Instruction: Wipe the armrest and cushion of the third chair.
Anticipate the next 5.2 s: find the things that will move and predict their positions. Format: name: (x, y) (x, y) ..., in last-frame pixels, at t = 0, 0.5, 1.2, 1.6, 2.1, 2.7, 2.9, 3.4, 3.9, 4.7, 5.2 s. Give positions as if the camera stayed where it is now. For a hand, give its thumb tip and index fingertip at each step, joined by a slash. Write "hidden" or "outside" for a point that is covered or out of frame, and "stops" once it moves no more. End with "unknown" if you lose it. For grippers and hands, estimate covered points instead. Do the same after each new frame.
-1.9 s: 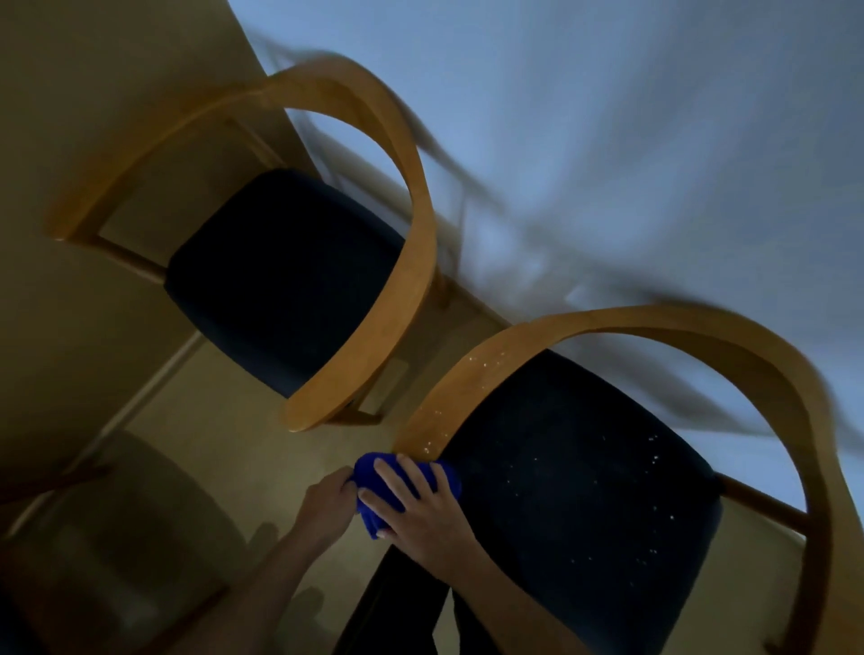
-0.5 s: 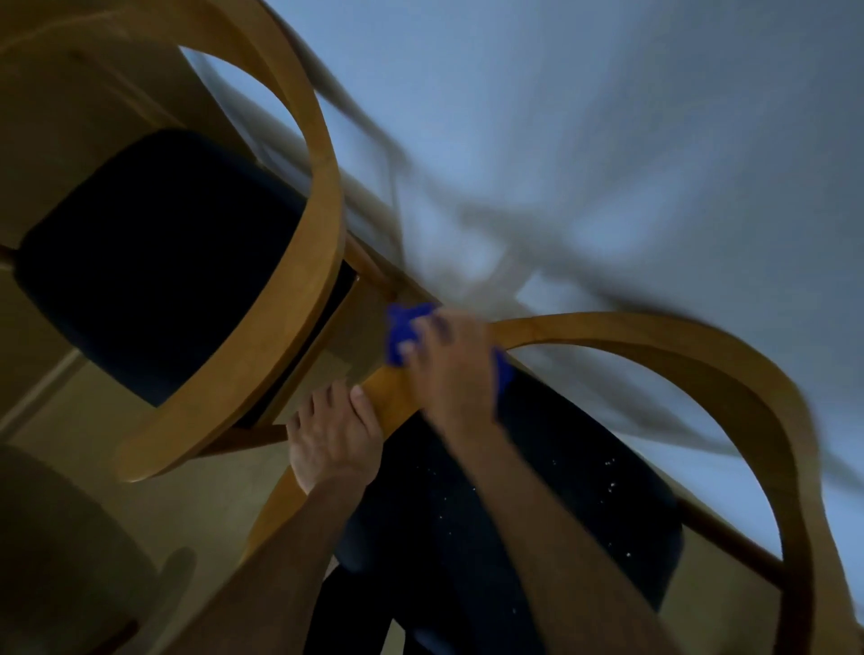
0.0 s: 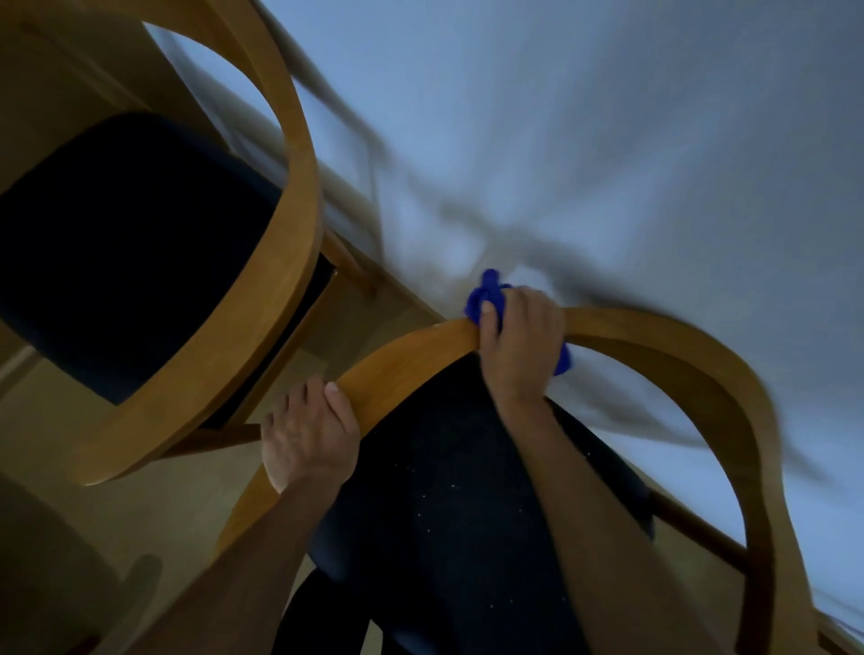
blue cleaning cloth: (505, 317) (647, 323) outside (796, 620) outside outside outside (628, 498) (508, 417) (480, 448) (479, 495)
left hand: (333, 383)/(330, 411) (327, 384)/(310, 389) (649, 386)/(690, 334) (763, 505)/(792, 476) (787, 622)/(830, 582) (794, 628)/(829, 581) (751, 602)/(810, 583) (475, 461)/(486, 418) (455, 427)/(477, 386) (435, 422)/(470, 382) (438, 422)/(469, 381)
right hand: (490, 303)/(500, 304) (639, 336)/(662, 317) outside (766, 596)/(822, 601) outside outside outside (627, 495)/(641, 474) (494, 441)/(509, 409) (484, 478)/(475, 442) (472, 525)/(465, 486)

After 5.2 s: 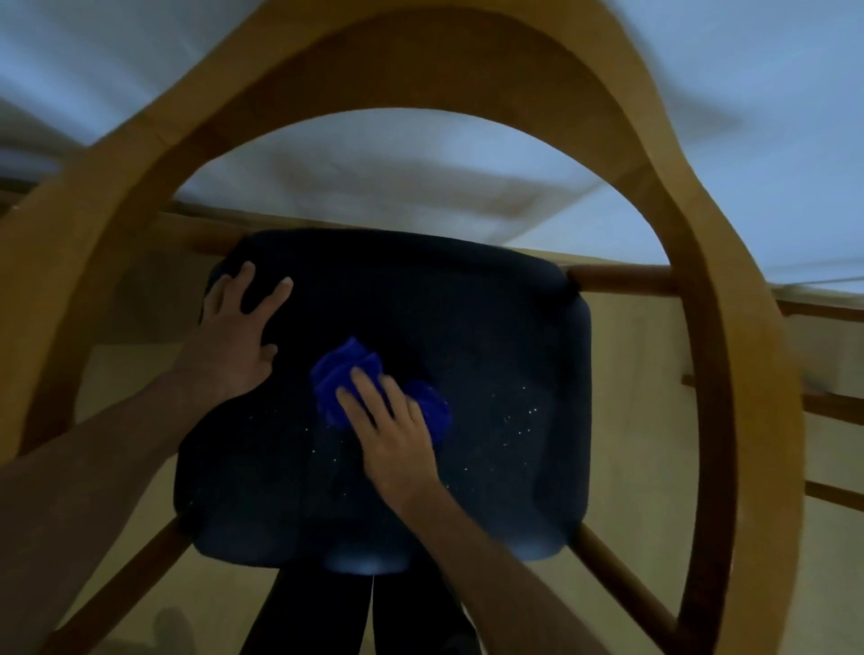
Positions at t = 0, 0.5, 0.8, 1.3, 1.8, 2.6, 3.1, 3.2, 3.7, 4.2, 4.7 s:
blue cleaning cloth: (367, 392) (395, 467) (494, 415) (456, 485) (437, 537) (314, 542) (318, 421) (299, 539) (260, 467) (270, 502) (261, 377)
left hand: (271, 340)/(276, 269) (273, 343)/(284, 273) (376, 339)/(371, 271) (407, 372)/(421, 295) (402, 372)/(419, 294) (268, 354)/(295, 294) (257, 354)/(293, 295) (253, 349)/(291, 295) (272, 296)/(287, 276) (314, 488)/(249, 445) (310, 395)/(268, 357)
right hand: (373, 427)/(347, 391) (388, 510)/(366, 461) (512, 444)/(488, 406) (471, 513)/(450, 477) (438, 573)/(415, 533) (326, 597)/(287, 571) (328, 454)/(302, 411) (313, 573)/(273, 539) (277, 508)/(237, 465) (361, 393)/(364, 350) (361, 399)/(363, 352)

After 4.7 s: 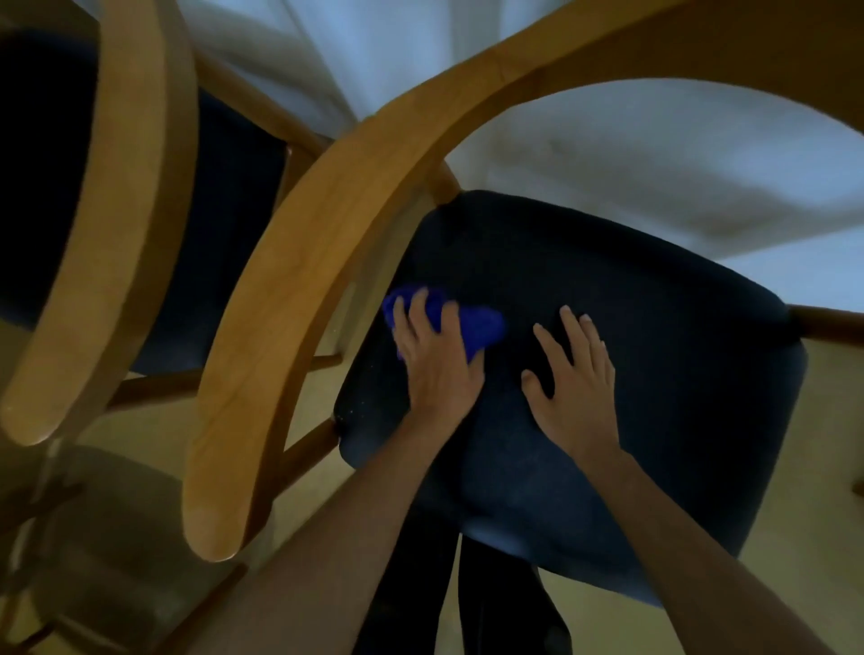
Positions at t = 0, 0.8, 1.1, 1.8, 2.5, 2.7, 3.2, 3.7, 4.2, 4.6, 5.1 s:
blue cleaning cloth: (443, 321) (413, 316) (389, 406) (462, 281) (562, 457) (455, 478) (668, 575) (438, 496) (716, 501) (433, 299) (460, 233)
left hand: (479, 352)/(454, 305) (447, 337)/(415, 303) (424, 431)/(390, 394) (509, 298)/(479, 254) (448, 403)/(451, 346) (432, 397)/(453, 343) (434, 405)/(456, 349) (434, 406)/(460, 349) (453, 434)/(457, 348) (452, 432)/(454, 351) (450, 427)/(456, 347)
right hand: (529, 371)/(539, 328) (526, 379)/(537, 328) (530, 379)/(539, 327) (549, 351)/(554, 316) (511, 459)/(550, 422) (420, 481)/(421, 442) (661, 567)/(699, 558) (433, 517)/(421, 486) (741, 480)/(778, 474) (398, 302)/(394, 257) (447, 225)/(461, 188)

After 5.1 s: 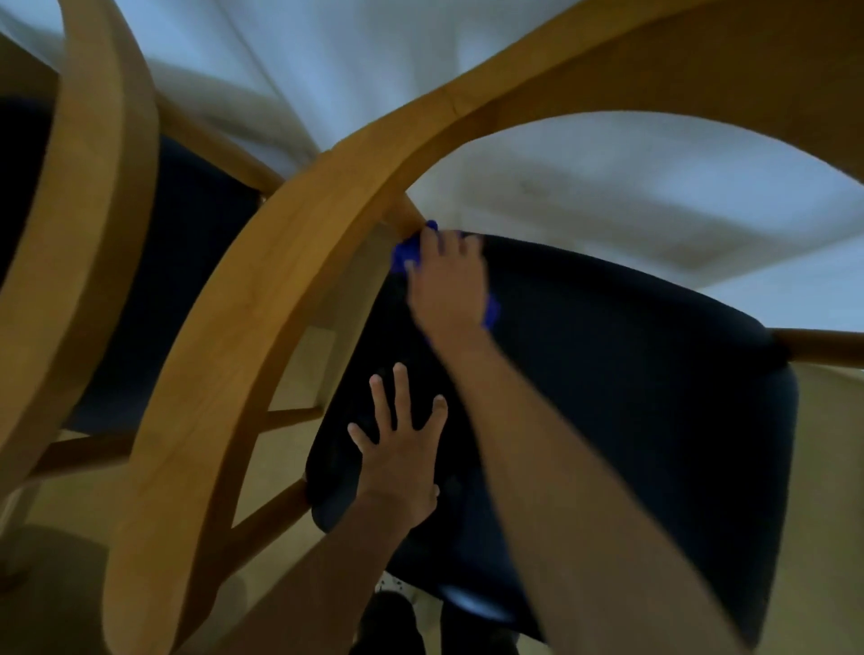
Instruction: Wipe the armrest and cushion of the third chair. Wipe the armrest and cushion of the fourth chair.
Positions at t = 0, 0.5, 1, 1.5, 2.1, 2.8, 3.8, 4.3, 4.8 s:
blue cleaning cloth: (436, 271) (618, 389) (529, 582) outside hidden hidden hidden hidden hidden
left hand: (436, 479)/(438, 390) (432, 482)/(438, 391) (438, 526)/(441, 446) outside unknown
right hand: (422, 264)/(435, 228) (600, 388)/(629, 354) (531, 570)/(530, 509) outside unknown

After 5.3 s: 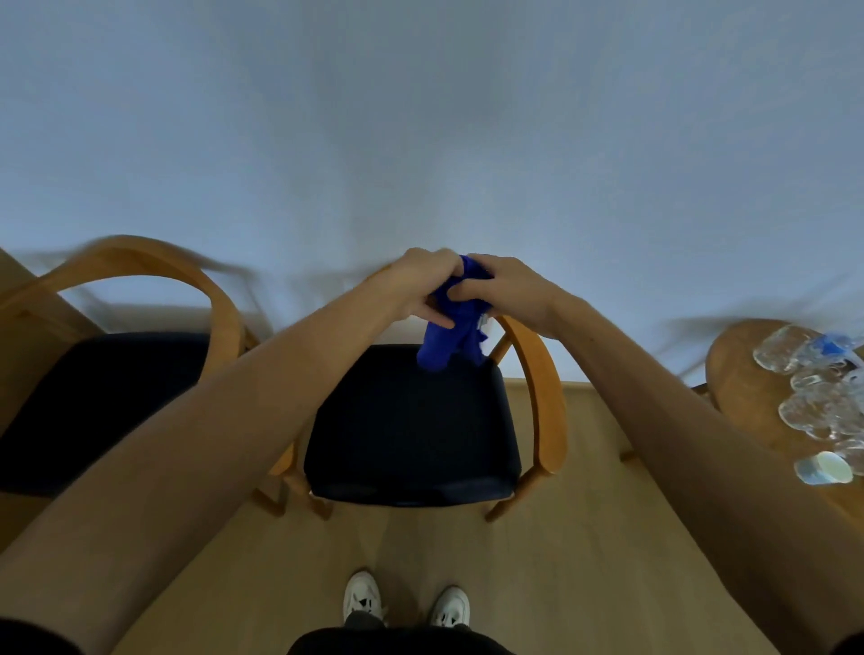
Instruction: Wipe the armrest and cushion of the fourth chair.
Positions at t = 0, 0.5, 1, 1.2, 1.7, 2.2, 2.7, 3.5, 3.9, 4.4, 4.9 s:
blue cleaning cloth: (455, 319) (429, 309) (409, 317) (388, 317) (299, 399) (273, 435) (291, 343) (473, 286) (399, 273) (390, 269) (519, 332)
left hand: (457, 279)/(464, 283) (418, 341)/(429, 303) (397, 318)/(402, 304) (381, 321)/(387, 305) (281, 400)/(287, 380) (260, 425)/(249, 418) (290, 363)/(276, 351) (381, 311)/(373, 279) (373, 314)/(374, 281) (368, 317)/(374, 281) (431, 287)/(437, 259)
right hand: (451, 297)/(449, 282) (456, 299)/(444, 270) (427, 336)/(410, 291) (397, 326)/(396, 299) (310, 395)/(308, 374) (277, 449)/(272, 421) (303, 353)/(296, 333) (471, 287)/(485, 283) (411, 285)/(409, 269) (398, 284)/(399, 267) (522, 338)/(528, 331)

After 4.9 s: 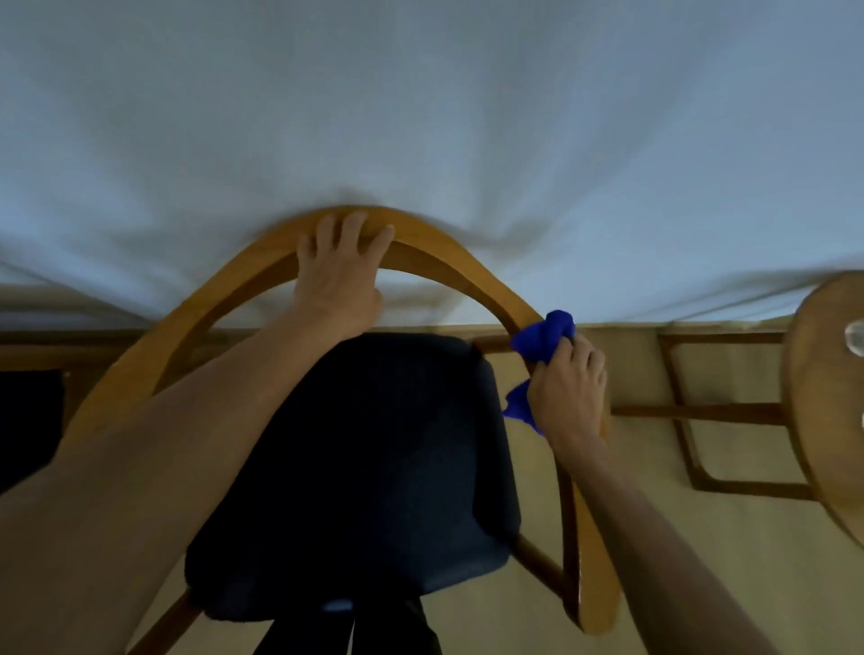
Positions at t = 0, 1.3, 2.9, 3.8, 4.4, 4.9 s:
blue cleaning cloth: (543, 358) (586, 458) (435, 395) outside outside outside
left hand: (374, 283)/(383, 215) (500, 357)/(532, 312) (145, 467)/(124, 399) outside outside outside
right hand: (550, 372)/(559, 356) (570, 463)/(599, 439) (438, 393)/(436, 358) outside outside outside

